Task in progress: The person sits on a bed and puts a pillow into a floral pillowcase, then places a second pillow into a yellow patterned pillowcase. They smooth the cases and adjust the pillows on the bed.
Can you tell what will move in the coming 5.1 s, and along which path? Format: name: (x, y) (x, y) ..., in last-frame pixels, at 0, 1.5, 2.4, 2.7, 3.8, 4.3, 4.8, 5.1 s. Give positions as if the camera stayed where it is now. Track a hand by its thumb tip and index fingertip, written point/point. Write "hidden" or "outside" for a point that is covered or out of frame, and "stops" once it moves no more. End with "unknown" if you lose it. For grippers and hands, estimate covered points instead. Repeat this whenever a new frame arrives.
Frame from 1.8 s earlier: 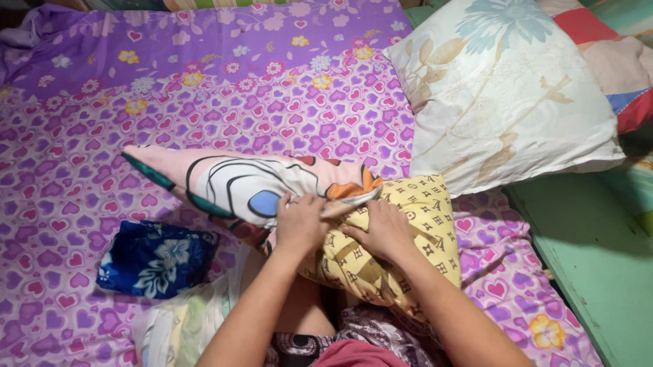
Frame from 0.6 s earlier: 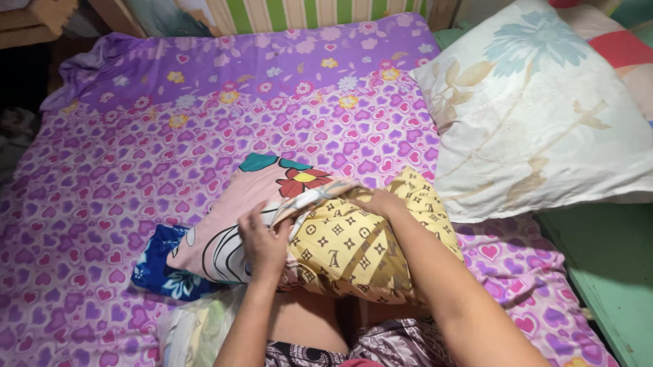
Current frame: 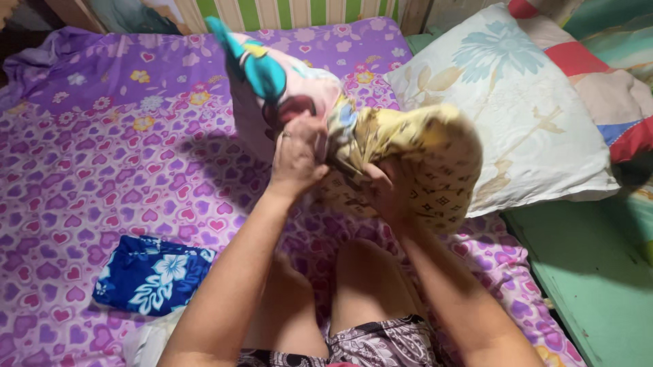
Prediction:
pink cartoon-print pillowcase: (281, 92) (241, 195) (242, 201) (249, 194) (239, 185) (232, 185) (218, 211) (210, 212)
yellow monogram-patterned pillow: (408, 163) (364, 220) (362, 252) (359, 243) (370, 248) (368, 251) (368, 245) (362, 253)
left hand: (326, 162)/(323, 131) (223, 228)/(213, 223) (223, 223)/(228, 226) (245, 211)/(234, 207) (298, 146)/(297, 149) (309, 183)/(292, 155) (282, 168)/(276, 179) (250, 159)/(249, 171)
right hand: (370, 180)/(368, 168) (358, 248)/(352, 231) (313, 288)/(322, 270) (308, 269)/(311, 245) (346, 235)/(336, 215) (350, 242)/(339, 230) (297, 225)/(302, 182) (300, 232)/(310, 222)

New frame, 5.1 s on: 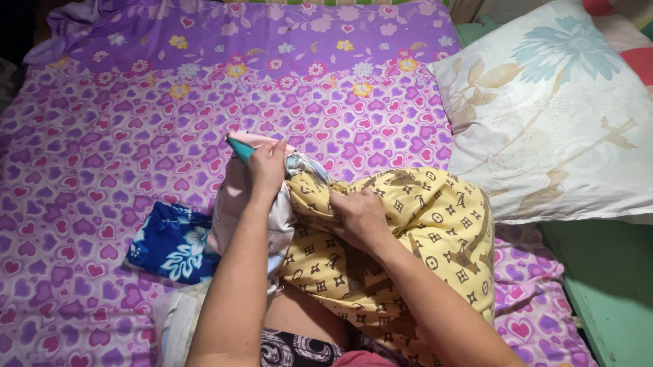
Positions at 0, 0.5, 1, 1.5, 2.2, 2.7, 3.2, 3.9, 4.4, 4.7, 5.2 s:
pink cartoon-print pillowcase: (240, 189) (264, 215) (234, 206) (242, 197) (145, 242) (238, 231) (270, 233) (172, 265) (83, 346) outside outside
yellow monogram-patterned pillow: (393, 245) (374, 235) (371, 231) (374, 221) (373, 219) (377, 230) stops
left hand: (283, 139)/(281, 151) (245, 148)/(254, 157) (298, 228)/(265, 203) (222, 222)/(222, 213) (62, 225)/(81, 210) (195, 225)/(204, 204) (261, 255)/(240, 226) (115, 362)/outside outside outside outside
right hand: (327, 217)/(339, 208) (376, 199)/(371, 196) (302, 257)/(309, 209) (367, 204)/(354, 190) (369, 208)/(359, 198) (246, 238)/(237, 215) (290, 203)/(288, 185) (207, 263)/(198, 232) (99, 322)/(102, 293) outside (153, 353)/(133, 310)

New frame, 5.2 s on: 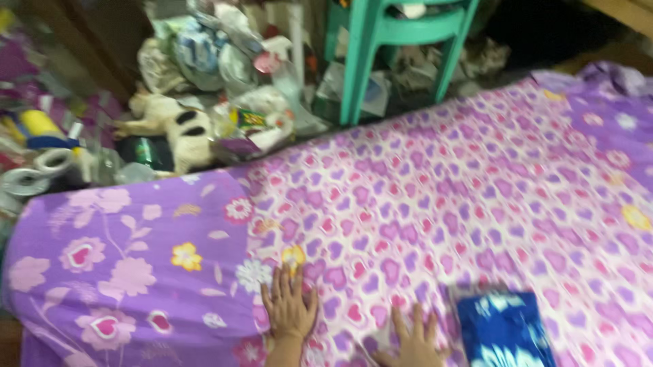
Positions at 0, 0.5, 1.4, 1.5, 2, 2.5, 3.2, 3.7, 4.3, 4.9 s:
left hand: (315, 287)/(298, 263) (367, 322)/(351, 294) outside/(537, 362) outside outside outside (380, 343)/(372, 336) (445, 336)/(435, 330) outside outside
right hand: (376, 354)/(397, 308) (378, 353)/(392, 306) outside outside outside outside outside outside outside outside

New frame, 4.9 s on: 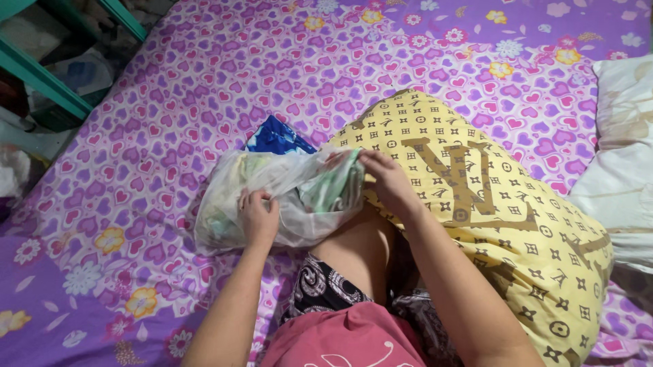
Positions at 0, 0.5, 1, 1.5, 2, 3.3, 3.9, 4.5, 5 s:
white translucent plastic bag: (270, 199) (263, 199) (260, 203) (260, 205) (265, 202) (265, 206) (260, 198) (254, 209) (261, 225)
green pillowcase with orange flower: (332, 183) (300, 200) (296, 206) (402, 183) (417, 196) (406, 185) (259, 129) stops
left hand: (272, 199)/(264, 197) (268, 208)/(241, 192) (262, 199)/(242, 194) (285, 206)/(282, 179) (400, 194)/(397, 165) (332, 202)/(320, 182) (275, 210)/(273, 200) (240, 215)/(241, 204) (254, 229)/(242, 214)
right hand: (365, 159)/(356, 155) (312, 219)/(300, 207) (304, 212)/(295, 203) (450, 146)/(451, 143) (449, 168)/(458, 155) (418, 191)/(449, 143) (292, 158)/(293, 148) (290, 200)/(291, 187) (299, 190)/(295, 190)

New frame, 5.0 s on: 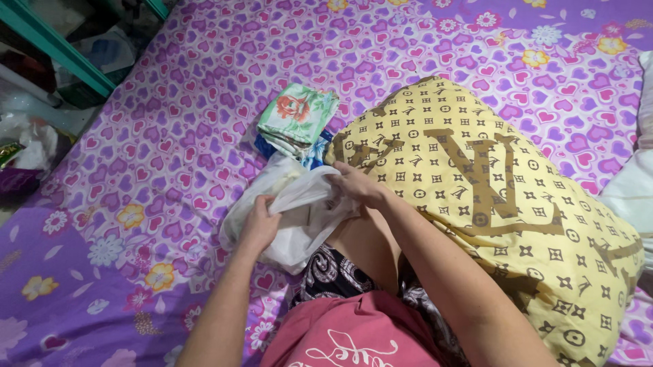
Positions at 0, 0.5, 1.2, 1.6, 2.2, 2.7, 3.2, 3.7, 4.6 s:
white translucent plastic bag: (286, 209) (287, 208) (287, 208) (275, 212) (283, 222) (299, 211) (289, 204) (280, 202) (278, 203)
folded white cloth: hidden (287, 213) (288, 208) (313, 170) (326, 166) (298, 93) (298, 108) stops
lime and teal patterned pillowcase: hidden hidden hidden hidden hidden hidden hidden (278, 193) (290, 183)
left hand: (278, 212)/(267, 196) (263, 200)/(249, 190) (272, 198)/(265, 189) (277, 195)/(263, 184) (303, 177)/(289, 160) (291, 195)/(266, 180) (273, 172)/(268, 174) (269, 187)/(262, 176) (281, 188)/(275, 171)
right hand: (326, 176)/(322, 176) (313, 203)/(298, 202) (314, 207)/(298, 195) (338, 157)/(339, 146) (356, 168)/(370, 122) (324, 108)/(343, 72) (305, 198)/(298, 190) (303, 194)/(299, 189) (307, 172)/(301, 167)

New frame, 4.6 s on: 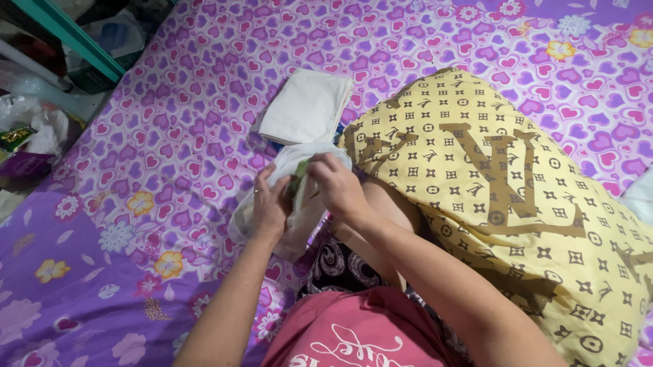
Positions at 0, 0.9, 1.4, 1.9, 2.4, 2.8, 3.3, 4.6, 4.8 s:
white translucent plastic bag: (286, 204) (327, 201) stops
lime and teal patterned pillowcase: (298, 183) (411, 171) (445, 121) (469, 127) (464, 134) (463, 158) (450, 154) (437, 144) (410, 159)
left hand: (287, 186)/(281, 168) (383, 174)/(369, 158) (442, 132)/(437, 137) (443, 153)/(451, 144) (457, 146)/(458, 140) (436, 115)/(427, 127) (384, 117)/(403, 94) (330, 101)/(330, 99) (310, 103)/(305, 89)
right hand: (316, 172)/(310, 167) (442, 151)/(451, 142) (434, 173)/(442, 155) (522, 149)/(504, 153) (499, 154)/(491, 150) (538, 147)/(511, 145) (526, 176)/(526, 154) (577, 157)/(584, 148) (548, 164)/(563, 153)

